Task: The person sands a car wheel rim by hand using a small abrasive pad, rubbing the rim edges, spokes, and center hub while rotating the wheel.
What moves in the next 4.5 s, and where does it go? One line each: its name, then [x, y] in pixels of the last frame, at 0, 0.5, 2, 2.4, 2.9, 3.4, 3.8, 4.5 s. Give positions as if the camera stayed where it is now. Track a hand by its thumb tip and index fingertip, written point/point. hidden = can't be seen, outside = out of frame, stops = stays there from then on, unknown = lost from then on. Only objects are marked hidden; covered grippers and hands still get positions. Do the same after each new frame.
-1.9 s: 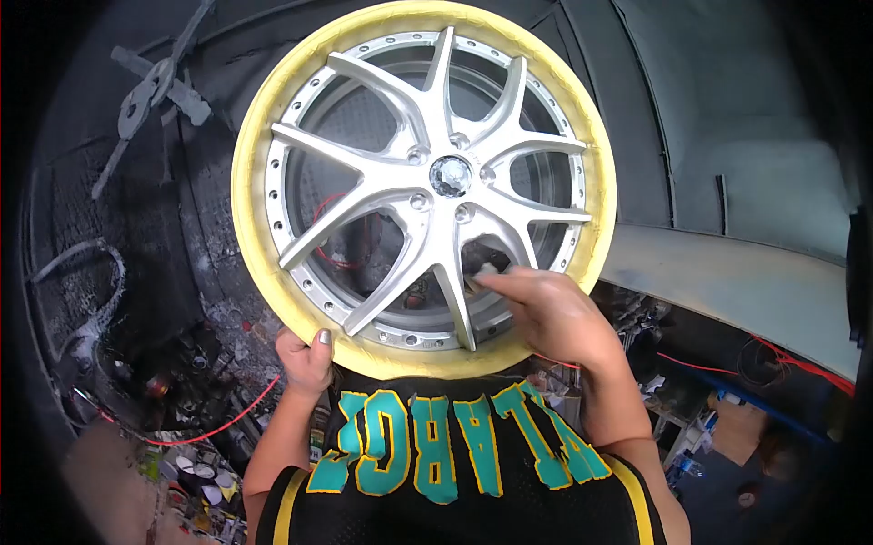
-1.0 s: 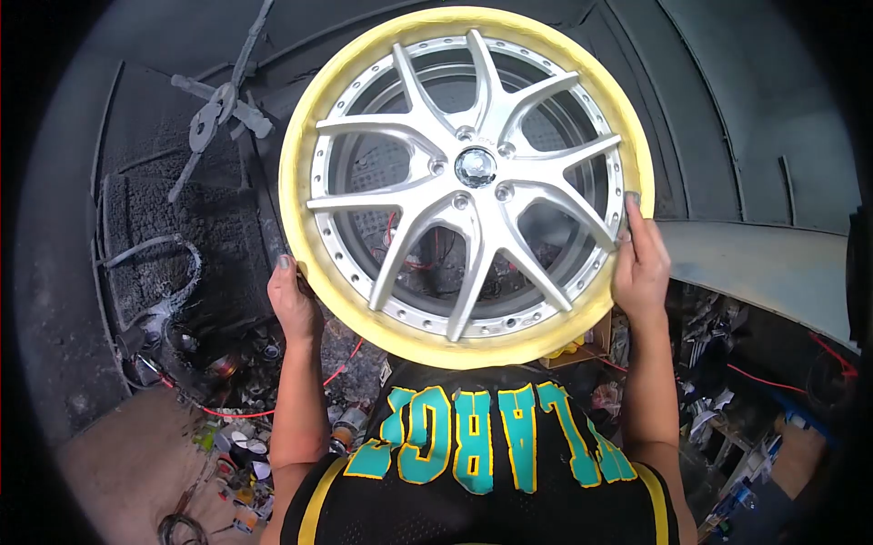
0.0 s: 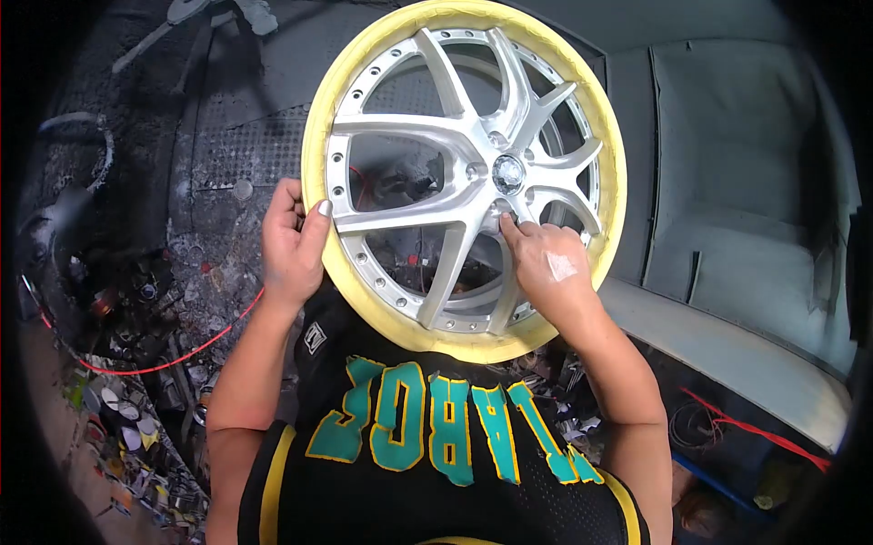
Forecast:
small gray abrasive pad: [507, 217] [511, 227] [506, 217] [517, 234] [509, 216] [516, 221] [531, 302] [541, 243]
left hand: [324, 202]/[322, 198] [324, 203]/[321, 200] [323, 209]/[324, 206] [324, 207]/[325, 206] [322, 213]/[329, 206] [327, 225]/[334, 205] [334, 249]/[335, 218] [333, 268]/[330, 237]
right hand: [528, 254]/[511, 224] [531, 254]/[513, 228] [525, 258]/[512, 224] [532, 262]/[518, 233] [526, 257]/[514, 221] [526, 253]/[514, 224] [545, 346]/[534, 304] [547, 285]/[540, 246]

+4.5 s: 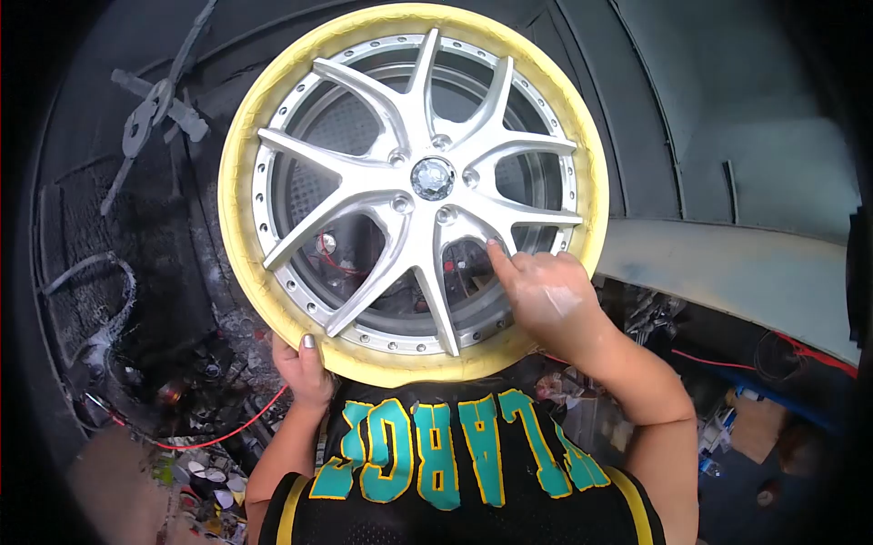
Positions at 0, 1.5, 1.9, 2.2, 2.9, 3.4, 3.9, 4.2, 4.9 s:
small gray abrasive pad: [495, 244] [479, 261] [443, 244] [444, 229] [446, 258] [470, 247] [469, 246] [447, 247] [447, 257]
right hand: [518, 288]/[496, 248] [486, 307]/[478, 260] [454, 285]/[440, 245] [453, 272]/[439, 226] [462, 310]/[447, 258] [477, 293]/[461, 256] [475, 308]/[466, 252] [466, 296]/[447, 243] [474, 298]/[452, 246]

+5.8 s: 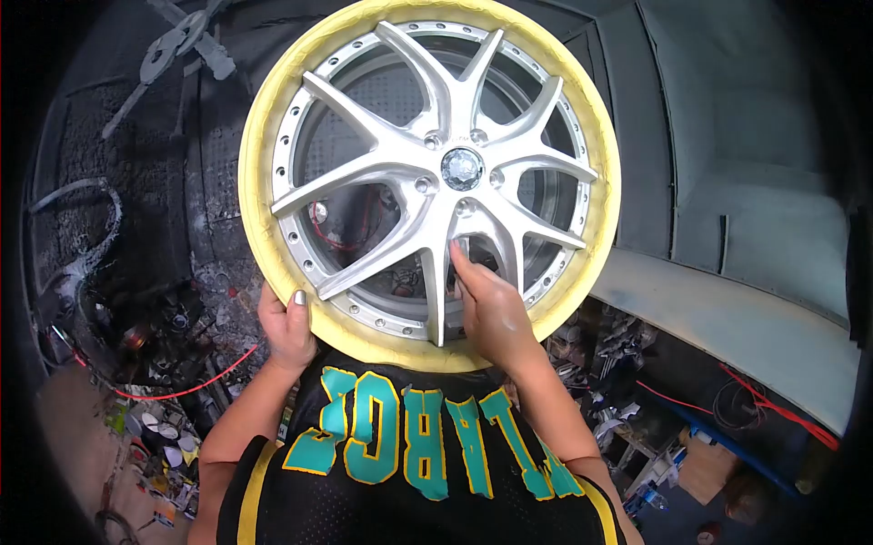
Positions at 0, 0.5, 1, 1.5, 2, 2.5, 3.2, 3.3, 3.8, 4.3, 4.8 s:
silver wheel rim with yellow taped edge: [449, 174] [450, 175] [450, 174] [449, 172] [469, 173] [478, 182] [466, 182] [471, 187] [450, 181] [422, 180] [417, 183]
small gray abrasive pad: [460, 247] [460, 243] [485, 237] [535, 253] [578, 268] [604, 229] [583, 222] [551, 241] [486, 252] [481, 241] [467, 215]
left hand: [295, 293]/[296, 264] [295, 292]/[295, 261] [290, 294]/[289, 263] [290, 292]/[288, 263] [282, 290]/[279, 264] [284, 333]/[306, 313] [262, 292]/[254, 290] [284, 279]/[279, 280] [329, 289]/[326, 289] [320, 277]/[316, 278] [323, 276]/[318, 278]
right hand: [468, 290]/[460, 240] [469, 289]/[462, 242] [478, 284]/[478, 233] [526, 300]/[530, 252] [560, 293]/[585, 255] [592, 258]/[607, 222] [575, 259]/[583, 216] [545, 283]/[550, 235] [494, 296]/[491, 254] [500, 281]/[484, 243] [492, 260]/[476, 222]

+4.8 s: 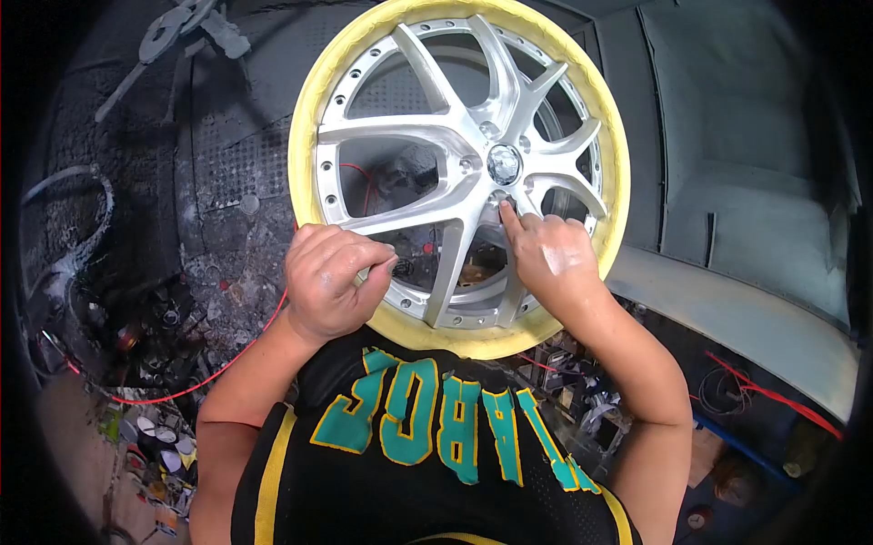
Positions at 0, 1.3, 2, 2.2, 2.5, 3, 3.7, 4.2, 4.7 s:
silver wheel rim with yellow taped edge: [486, 169] [494, 173] [493, 176] [507, 172] [511, 172] [514, 175] [513, 173] stops
small gray abrasive pad: [506, 203] [522, 231] [553, 300] [549, 271] [536, 273] [498, 225] [499, 215] [508, 226] [524, 220]
left hand: [381, 257]/[382, 259] [385, 267]/[385, 269] [380, 258]/[378, 261] [386, 267]/[389, 268] [399, 281]/[406, 281] [420, 299]/[429, 303] [416, 303]/[426, 306] stops
right hand: [529, 245]/[513, 210] [537, 271]/[523, 234] [566, 339]/[555, 299] [547, 320]/[547, 277] [533, 315]/[539, 272] [496, 266]/[494, 226] [498, 259]/[498, 218] [504, 270]/[511, 227] [509, 260]/[512, 219]

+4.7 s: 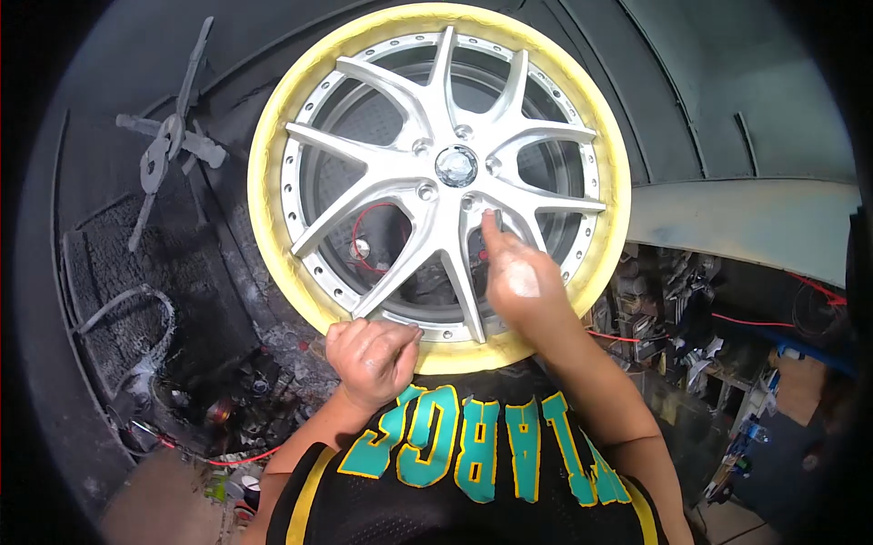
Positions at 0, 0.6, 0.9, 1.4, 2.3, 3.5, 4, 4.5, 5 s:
silver wheel rim with yellow taped edge: [449, 174] [443, 174] [447, 173] [452, 175] [456, 174] [449, 172] [438, 175] [456, 171] [473, 174]
small gray abrasive pad: [491, 217] [467, 227] [474, 235] [488, 226] [474, 240] [466, 222] [497, 221] [590, 258] [622, 208]
left hand: [410, 335]/[410, 335] [407, 333]/[407, 333] [405, 335]/[405, 336] [407, 333]/[408, 335] [403, 332]/[405, 334] [402, 331]/[402, 331] [391, 328]/[389, 331] [385, 323]/[385, 325] [421, 356]/[421, 357]
right hand: [492, 262]/[477, 221] [493, 269]/[477, 224] [497, 285]/[472, 229] [494, 271]/[482, 224] [492, 274]/[476, 230] [484, 273]/[471, 226] [511, 274]/[490, 232] [571, 292]/[584, 247] [609, 238]/[619, 200]

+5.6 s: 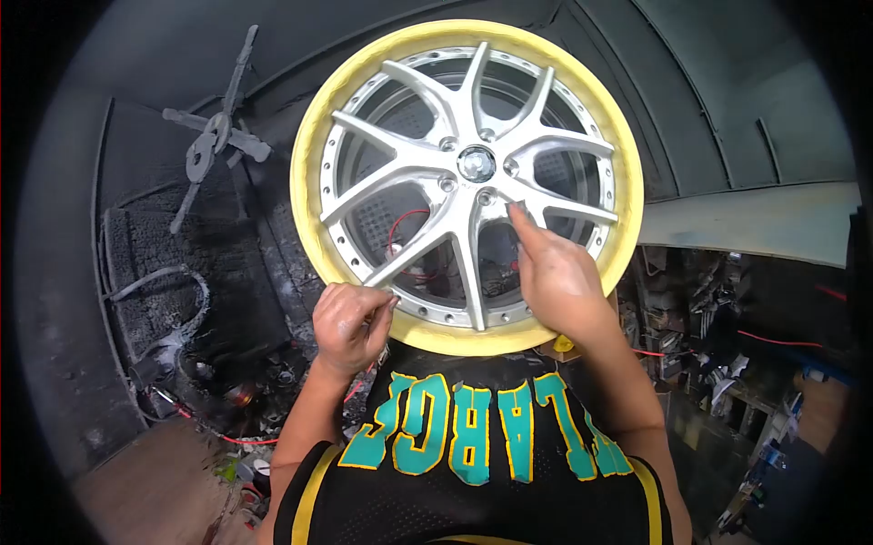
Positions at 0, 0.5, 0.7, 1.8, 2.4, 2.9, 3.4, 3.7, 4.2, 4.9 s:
silver wheel rim with yellow taped edge: [472, 173] [446, 173] [429, 175] [404, 190] [416, 181] [433, 174] [442, 170] [454, 166] [468, 165] [477, 167]
small gray abrasive pad: [517, 208] [525, 197] [521, 195] [514, 195] [522, 198] [547, 219] [515, 201] [507, 199] [507, 196] [496, 222]
left hand: [390, 299]/[385, 298] [413, 295]/[410, 290] [406, 292]/[401, 287] [396, 288]/[389, 284] [400, 288]/[393, 284] [398, 288]/[393, 284] [402, 288]/[397, 284] [404, 288]/[400, 285] [403, 287]/[401, 285] [410, 290]/[408, 287]
right hand: [528, 248]/[515, 207] [551, 219]/[522, 195] [556, 211]/[524, 193] [544, 207]/[515, 193] [550, 211]/[524, 198] [577, 232]/[548, 213] [534, 237]/[509, 205] [517, 241]/[495, 209] [515, 232]/[498, 196] [507, 252]/[491, 216]

